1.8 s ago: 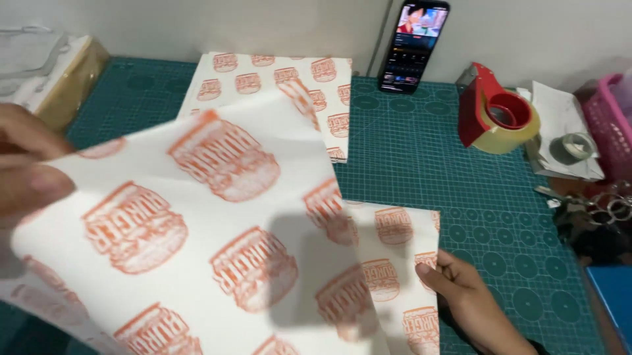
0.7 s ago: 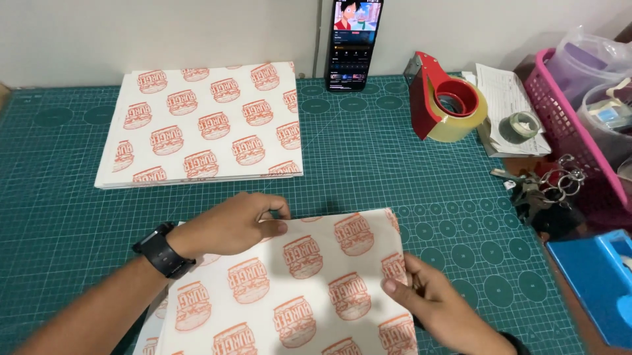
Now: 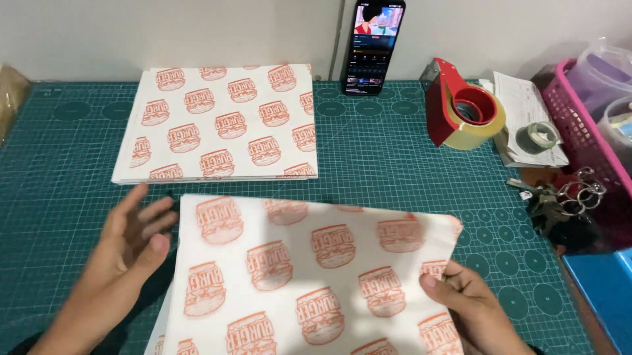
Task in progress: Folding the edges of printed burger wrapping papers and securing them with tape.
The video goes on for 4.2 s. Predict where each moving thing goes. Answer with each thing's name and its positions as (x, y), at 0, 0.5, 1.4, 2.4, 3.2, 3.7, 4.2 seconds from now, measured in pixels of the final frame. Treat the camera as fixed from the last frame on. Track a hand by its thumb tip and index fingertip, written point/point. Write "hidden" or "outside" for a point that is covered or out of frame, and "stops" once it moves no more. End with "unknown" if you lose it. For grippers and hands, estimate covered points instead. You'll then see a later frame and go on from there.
bundle of burger-print wrapping papers: (314, 286) (431, 216) (537, 240) (557, 230) (555, 217) stops
left hand: (165, 236)/(152, 184) (299, 200)/(308, 174) (433, 173)/(435, 153) (436, 176)/(434, 163) (434, 166)/(437, 157) (432, 173)/(431, 164) (425, 176)/(420, 170)
right hand: (423, 279)/(405, 265) (554, 267)/(554, 262) outside outside (622, 294)/outside (631, 295)/outside (625, 303)/outside

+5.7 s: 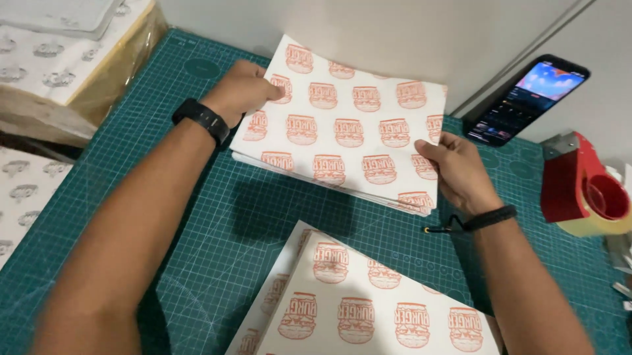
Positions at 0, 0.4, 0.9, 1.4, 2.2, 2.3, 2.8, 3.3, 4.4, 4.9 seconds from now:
left hand: (283, 92)/(272, 93) (254, 123)/(236, 82) (260, 169)/(245, 112) (252, 167)/(248, 123) (251, 164)/(251, 130) (251, 165)/(250, 131) (253, 168)/(252, 132) (254, 169)/(253, 131) (261, 172)/(268, 160) (260, 171)/(271, 161)
right hand: (416, 145)/(413, 140) (416, 143)/(416, 139) (413, 144)/(414, 134) (414, 137)/(427, 125) (419, 140)/(435, 114) (418, 143)/(432, 116) (410, 162)/(420, 132) (378, 214)/(381, 165) (375, 215)/(384, 160) (310, 349)/(305, 269)

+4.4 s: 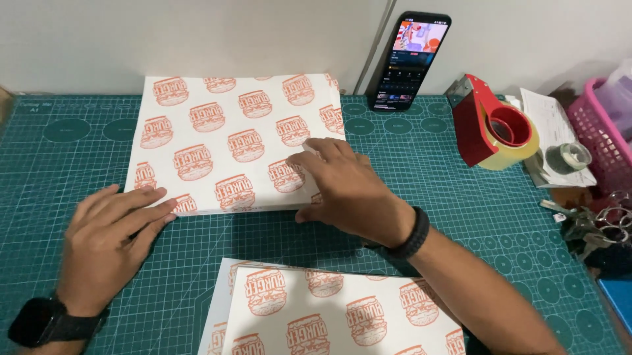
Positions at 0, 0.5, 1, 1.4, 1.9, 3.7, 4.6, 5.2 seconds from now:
right hand: (304, 223)/(292, 165) outside outside/(365, 331) (415, 118)/(412, 108) (497, 161)/(496, 155) (378, 147)/(371, 158) (320, 105)/(311, 86) (322, 109)/(313, 91)

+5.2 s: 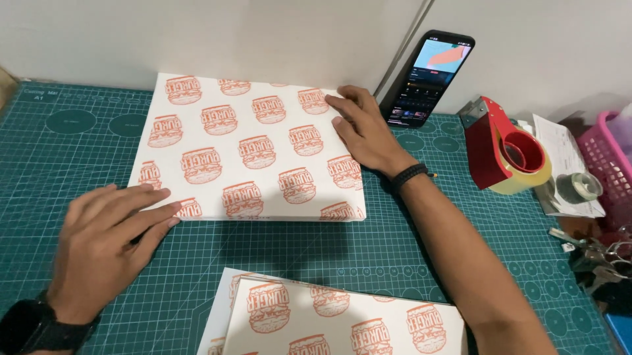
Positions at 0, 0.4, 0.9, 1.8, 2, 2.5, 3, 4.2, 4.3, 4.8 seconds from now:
left hand: (171, 226)/(174, 210) (175, 225)/(173, 205) (174, 219)/(175, 208) (177, 220)/(174, 202) (177, 224)/(162, 187) (150, 233)/(127, 163) (170, 218)/(157, 194) (172, 210)/(163, 207) (171, 213)/(161, 203) (168, 213)/(152, 187)
right hand: (337, 118)/(328, 100) (339, 117)/(330, 100) (339, 118)/(332, 100) (303, 229)/(289, 189) (302, 228)/(286, 190) (304, 223)/(288, 187) (298, 223)/(282, 188) (318, 275)/(306, 223) (342, 314)/(321, 251) outside

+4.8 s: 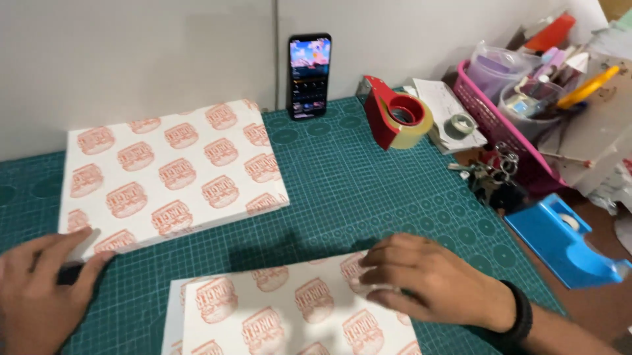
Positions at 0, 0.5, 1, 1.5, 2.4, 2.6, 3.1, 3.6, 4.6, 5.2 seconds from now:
left hand: (107, 253)/(83, 234) (220, 260)/(213, 260) (357, 268)/(356, 250) (352, 265)/(350, 252) (346, 259)/(347, 271) (352, 261)/(354, 265) (355, 265)/(354, 273) stops
right hand: (367, 301)/(360, 286) (400, 257)/(400, 237) (389, 275)/(395, 245) (387, 279)/(396, 255) (398, 272)/(409, 252) (390, 270)/(400, 240) (393, 268)/(402, 242) (395, 268)/(405, 248) (389, 271)/(398, 243) (391, 269)/(397, 251)

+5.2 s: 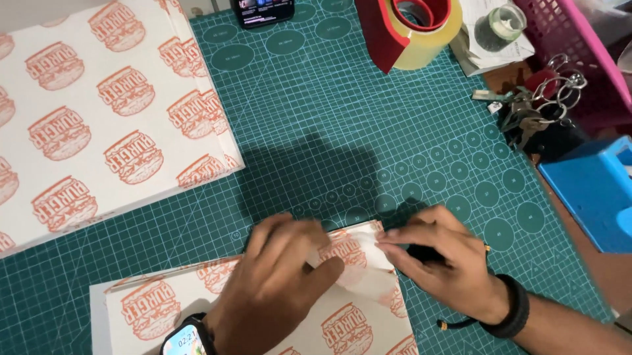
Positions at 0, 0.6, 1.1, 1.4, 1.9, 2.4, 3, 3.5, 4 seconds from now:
right hand: (384, 254)/(392, 234) (386, 255)/(393, 238) (379, 251)/(384, 230) (389, 262)/(398, 246) (386, 254)/(390, 235) (382, 252)/(386, 232) (381, 254)/(391, 226) (380, 247)/(392, 218) (395, 257)/(408, 232)

